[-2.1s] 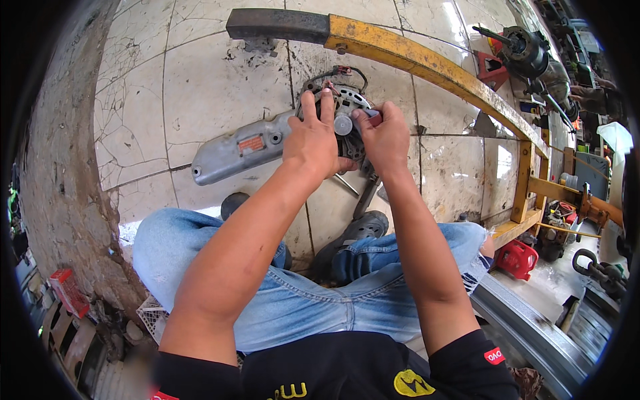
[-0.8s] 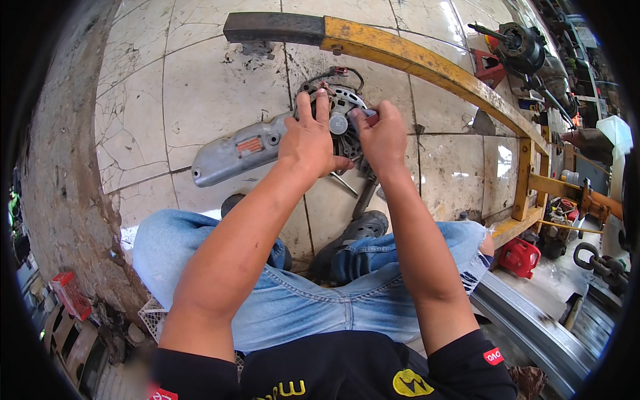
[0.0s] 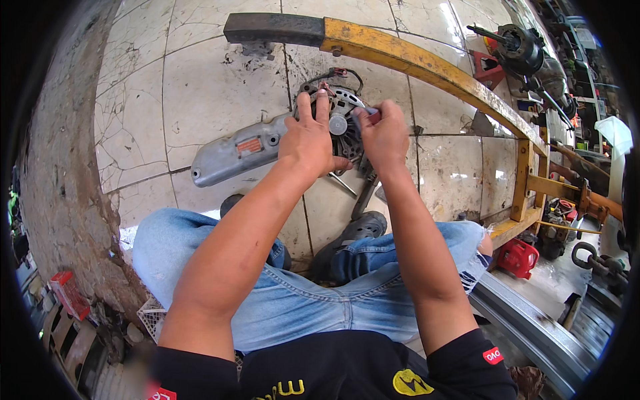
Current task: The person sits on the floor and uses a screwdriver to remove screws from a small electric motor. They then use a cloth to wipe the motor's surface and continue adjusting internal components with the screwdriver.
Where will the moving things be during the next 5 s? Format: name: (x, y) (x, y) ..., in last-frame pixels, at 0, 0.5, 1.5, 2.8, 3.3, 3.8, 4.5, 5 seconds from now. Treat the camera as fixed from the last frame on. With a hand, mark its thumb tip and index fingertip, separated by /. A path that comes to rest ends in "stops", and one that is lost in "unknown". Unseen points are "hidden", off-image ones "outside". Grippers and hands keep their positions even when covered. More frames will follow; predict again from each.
folded blue-grey and maroon abrasive cloth: (367, 112) (373, 110) (386, 135) (363, 122) (364, 111) (359, 111) (355, 103) (395, 98)
right hand: (357, 111)/(374, 116) (359, 109)/(376, 112) (388, 124)/(398, 114) (371, 128)/(369, 110) (370, 146)/(359, 114) (369, 146)/(357, 113) (358, 145)/(354, 110) (393, 141)/(390, 98)

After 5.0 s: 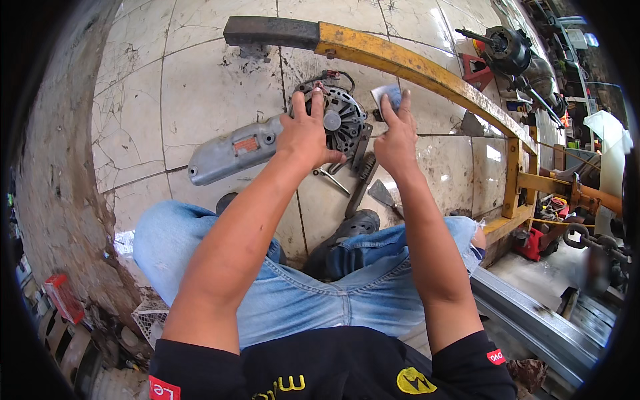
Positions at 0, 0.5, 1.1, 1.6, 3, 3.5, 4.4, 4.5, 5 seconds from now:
folded blue-grey and maroon abrasive cloth: (386, 97) (352, 106) (356, 106) (363, 102) (365, 100) (360, 104) (366, 143) (365, 142) (365, 120)
right hand: (385, 139)/(381, 97) (355, 147)/(347, 111) (361, 141)/(349, 110) (368, 130)/(353, 108) (368, 124)/(352, 112) (370, 129)/(352, 114) (360, 159)/(362, 128) (354, 152)/(359, 133) (363, 148)/(362, 123)

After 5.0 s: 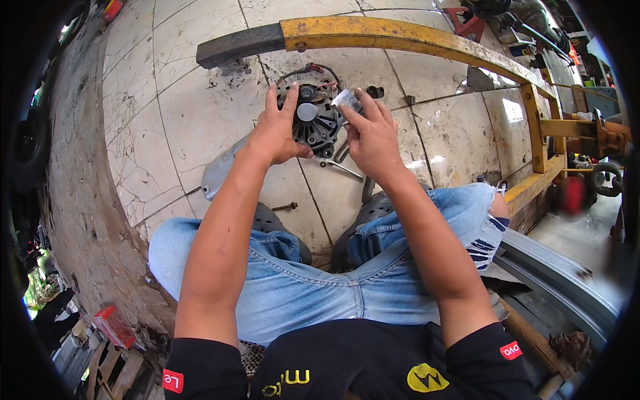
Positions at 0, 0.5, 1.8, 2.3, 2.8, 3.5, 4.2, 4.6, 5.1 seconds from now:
folded blue-grey and maroon abrasive cloth: (346, 102) (328, 112) (329, 114) (332, 111) (337, 118) (381, 125) (340, 121) (384, 132) (392, 166)
long thin metal screwdriver: (344, 169) (344, 169) (344, 169) (344, 169) (344, 169) (344, 169) (344, 169) (344, 169) (329, 164)
left hand: (308, 157)/(294, 83) (306, 159)/(300, 85) (310, 154)/(304, 87) (310, 154)/(304, 86) (311, 156)/(299, 86) (311, 153)/(274, 89) (293, 154)/(285, 88) (299, 155)/(280, 85) (317, 154)/(277, 98)
right hand: (352, 130)/(343, 106) (352, 123)/(327, 109) (352, 122)/(333, 111) (353, 119)/(332, 111) (367, 131)/(338, 116) (373, 140)/(361, 120) (349, 137)/(339, 115) (383, 146)/(385, 131) (346, 164)/(345, 161)

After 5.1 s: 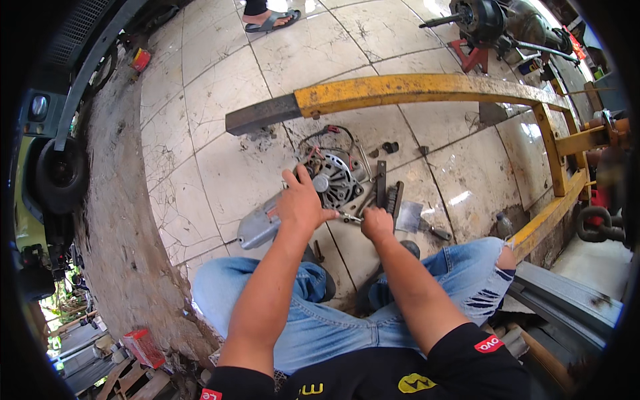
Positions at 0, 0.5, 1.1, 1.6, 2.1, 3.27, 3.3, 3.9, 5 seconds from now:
long thin metal screwdriver: (353, 218) (367, 209) (388, 152) (348, 177) (351, 180) (365, 168) (371, 169) (370, 164) (374, 136)
left hand: (336, 215)/(299, 167) (343, 212)/(307, 167) (339, 208)/(300, 158) (343, 208)/(301, 163) (347, 208)/(300, 165) (349, 212)/(297, 173) (349, 213)/(298, 173) (335, 213)/(302, 157) (325, 217)/(308, 153)
right hand: (370, 217)/(369, 214) (379, 213)/(377, 205) (386, 143)/(383, 137) (344, 169)/(344, 164) (352, 170)/(351, 165) (369, 161)/(366, 161) (372, 162)/(369, 161) (366, 167)/(367, 166) (367, 139)/(370, 140)

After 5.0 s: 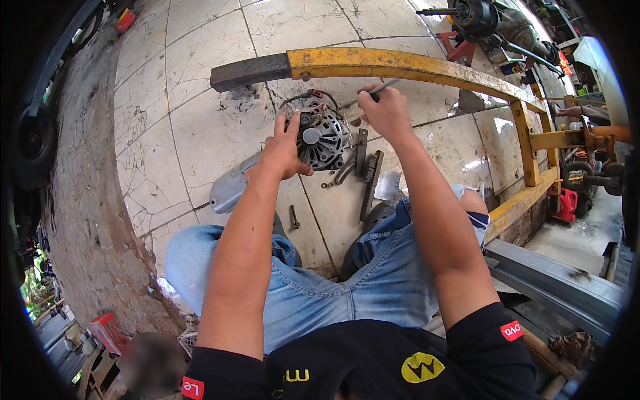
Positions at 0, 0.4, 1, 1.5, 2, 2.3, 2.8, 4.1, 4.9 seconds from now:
long thin metal screwdriver: (369, 94) (369, 97) (367, 109) (350, 137) (365, 118) (353, 128) (374, 108) (359, 123) (364, 118)
left hand: (307, 176)/(294, 111) (306, 176)/(294, 112) (317, 177)/(300, 111) (298, 173)/(316, 115) (300, 173)/(320, 115) (299, 174)/(317, 115) stops
right hand: (359, 98)/(360, 102) (358, 102)/(359, 103) (357, 113)/(357, 116) (340, 141)/(342, 145) (355, 117)/(355, 121) (345, 130)/(346, 133) (363, 110)/(364, 112) (352, 118)/(353, 125) (356, 118)/(358, 122)

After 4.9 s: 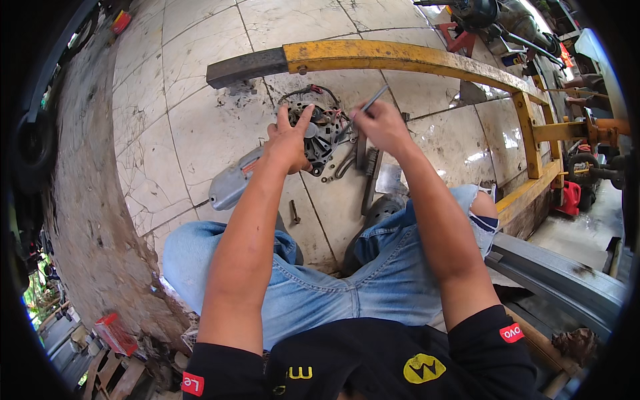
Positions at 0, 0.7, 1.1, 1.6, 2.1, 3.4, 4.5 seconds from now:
long thin metal screwdriver: (363, 110) (372, 99) (373, 95) (358, 105) (364, 97) (361, 119) (373, 99)
left hand: (308, 172)/(312, 107) (300, 173)/(309, 107) (300, 171)/(308, 106) (297, 170)/(305, 104) (301, 172)/(304, 106) (308, 170)/(296, 104) (306, 171)/(297, 105)
right hand: (355, 110)/(357, 115) (357, 100)/(360, 102) (360, 96)/(361, 100) (348, 106)/(350, 107) (351, 102)/(351, 105) (347, 120)/(350, 119) (357, 99)/(357, 106)

